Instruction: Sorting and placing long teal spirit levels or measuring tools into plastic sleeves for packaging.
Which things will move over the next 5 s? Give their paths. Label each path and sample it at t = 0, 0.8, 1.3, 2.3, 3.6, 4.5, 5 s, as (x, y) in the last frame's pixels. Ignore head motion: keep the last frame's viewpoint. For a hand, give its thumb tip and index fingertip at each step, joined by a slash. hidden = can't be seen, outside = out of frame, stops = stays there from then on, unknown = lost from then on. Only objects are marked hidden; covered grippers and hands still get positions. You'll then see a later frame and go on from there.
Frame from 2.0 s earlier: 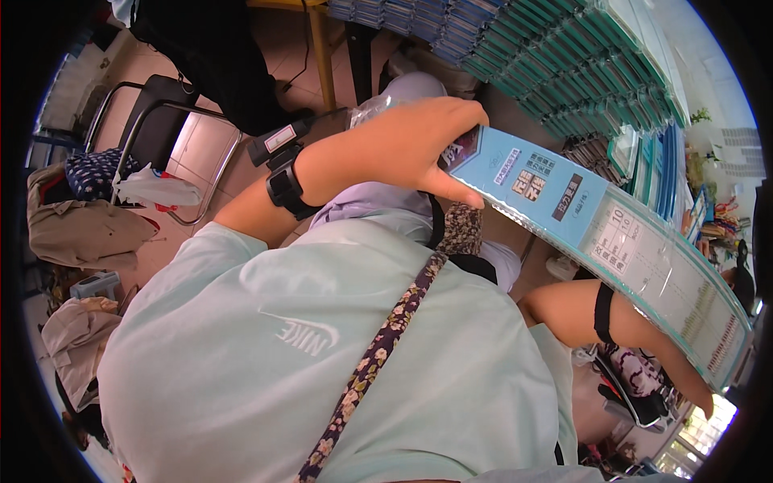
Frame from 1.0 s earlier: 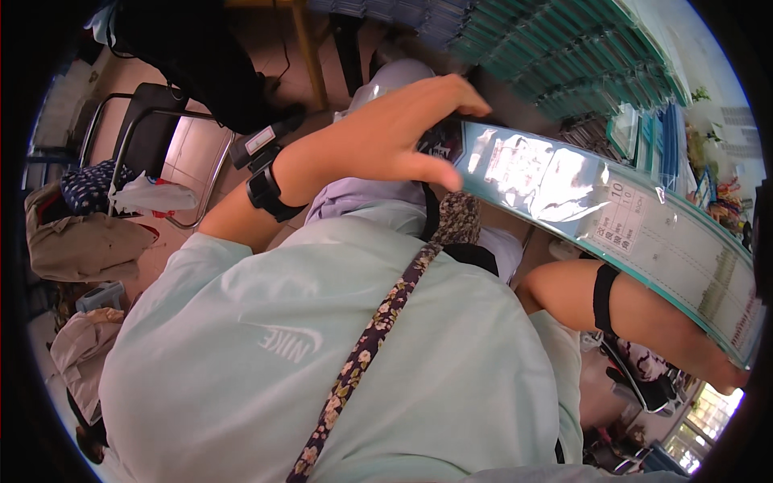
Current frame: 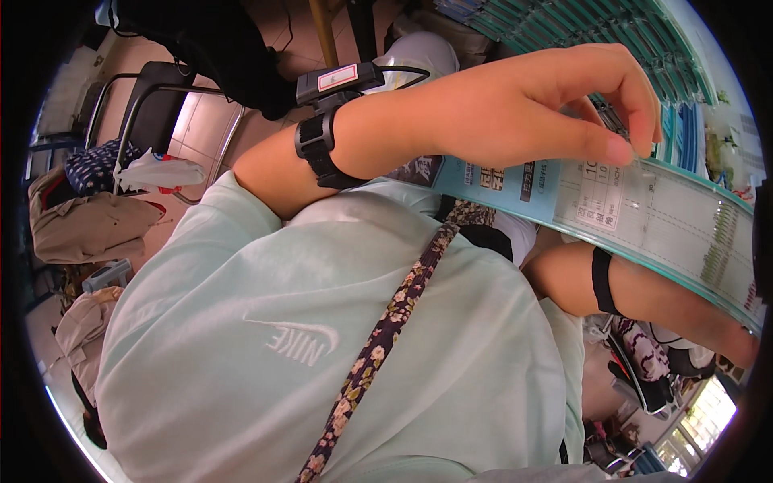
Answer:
long teal case with clear lid and blue label: (610, 205) (667, 236) (665, 229) (613, 180) (634, 231) (615, 254) (618, 243)
clear plastic sleeve: (543, 191) (649, 211) (642, 180) (600, 173) (624, 225) (615, 254) (618, 243)
left hand: (629, 164)/(641, 156) (615, 219)/(600, 227) (584, 191)/(595, 226) (531, 225)/(547, 108) (496, 222)/(542, 130) (502, 249)/(554, 145) (505, 257)/(552, 150)

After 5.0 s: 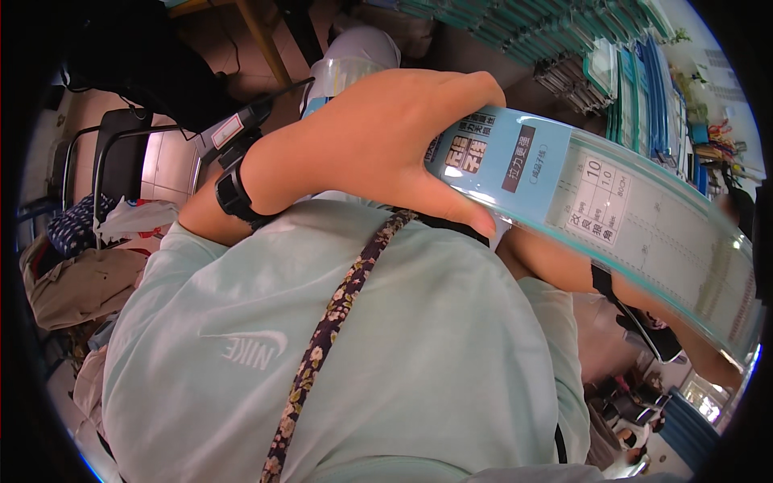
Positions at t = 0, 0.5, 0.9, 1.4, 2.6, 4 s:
long teal case with clear lid and blue label: (592, 199) (588, 171) (602, 27) outside outside (290, 19)
clear plastic sleeve: (592, 199) (602, 174) (622, 22) outside hidden (166, 31)
left hand: (462, 238)/(490, 115) (461, 217)/(476, 111) (463, 161)/(437, 86) (419, 130)/(380, 76) unknown

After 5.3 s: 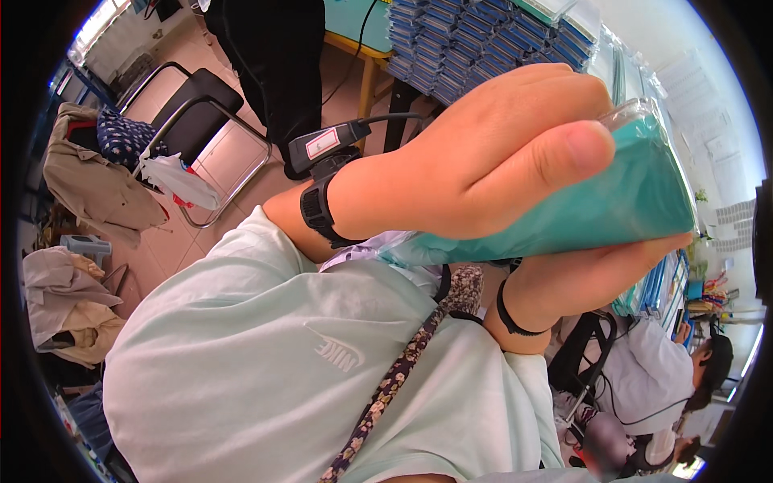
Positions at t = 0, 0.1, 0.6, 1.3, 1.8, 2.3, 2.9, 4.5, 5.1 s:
long teal case with clear lid and blue label: (562, 217) (565, 219) (563, 209) (579, 185) (588, 199) (527, 231) (538, 209) (548, 216) (559, 223)
clear plastic sleeve: (568, 215) (571, 216) (569, 207) (585, 185) (594, 199) (527, 231) (546, 210) (555, 218) (559, 223)
left hand: (599, 155)/(597, 137) (594, 140)/(593, 138) (603, 129)/(572, 140) (575, 246)/(597, 142) (590, 257)/(602, 173) (648, 190)/(633, 118) (649, 170)/(650, 127) (547, 173)/(524, 191) (544, 201)/(551, 165)
right hand: (673, 235)/(643, 149) (670, 236)/(645, 151) (575, 187)/(621, 158) (685, 210)/(704, 191) (722, 245)/(719, 193) (699, 188)/(671, 104) (698, 204)/(695, 136) (665, 247)/(647, 156) (670, 256)/(648, 166)

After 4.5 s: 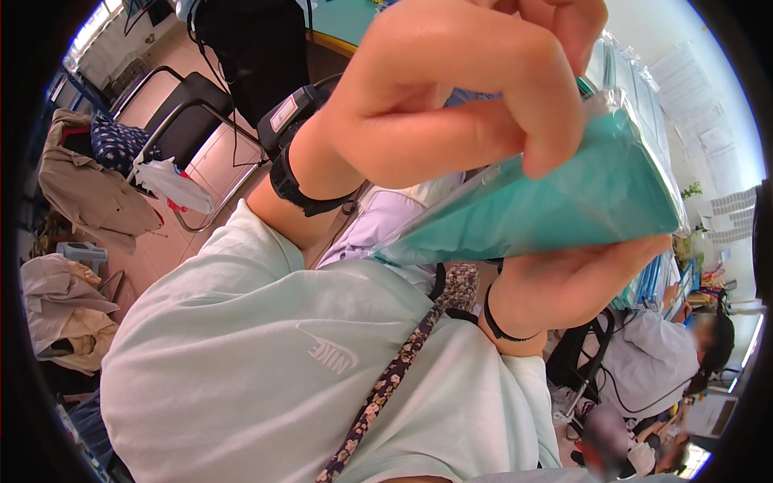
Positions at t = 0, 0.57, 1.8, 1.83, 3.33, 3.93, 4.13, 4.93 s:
long teal case with clear lid and blue label: (537, 208) (548, 213) (724, 188) (726, 184) (598, 59) stops
clear plastic sleeve: (543, 208) (548, 213) (724, 188) (726, 184) (598, 59) stops
left hand: (531, 161)/(509, 180) (529, 189)/(535, 152) (519, 133)/(523, 121) (532, 144)/(538, 134) (587, 91)/(594, 82) (524, 40)/outside (521, 26)/outside (500, 10)/outside
right hand: (658, 234)/(636, 145) (664, 245)/(637, 154) (747, 334)/(750, 312) (750, 307)/(751, 292) (599, 232)/(617, 238) (536, 220)/(539, 215) (512, 203)/(515, 192) (532, 5)/(493, 1)

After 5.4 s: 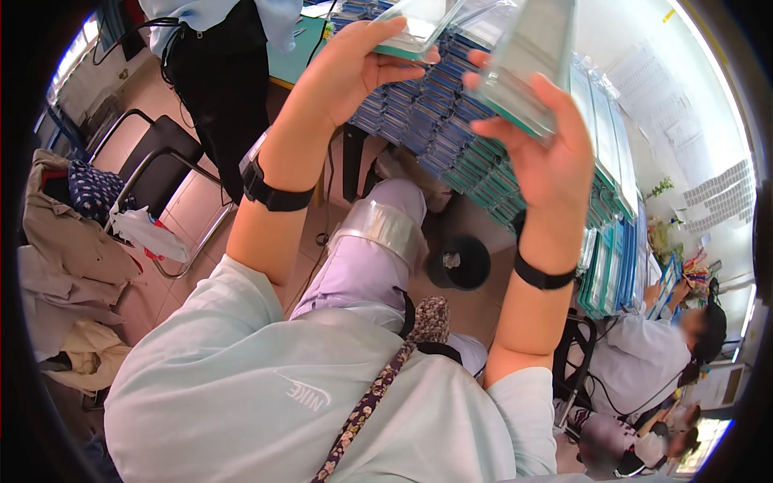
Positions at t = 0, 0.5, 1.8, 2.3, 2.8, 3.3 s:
wrapped long teal case: (531, 58) (620, 133) (597, 137) (600, 136) (595, 122) (582, 81)
wrapped long teal case: (420, 21) (519, 58) (559, 93) (564, 98) (568, 102) (557, 55)
left hand: (397, 19)/(423, 26) (517, 71)/(513, 63) (558, 129)/(529, 65) (554, 104)/(551, 83) (555, 101)/(548, 78) (543, 97)/(546, 79)
right hand: (543, 73)/(496, 48) (620, 194)/(596, 161) (621, 162)/(631, 172) (589, 134)/(592, 116) (581, 132)/(591, 109) (562, 112)/(571, 93)

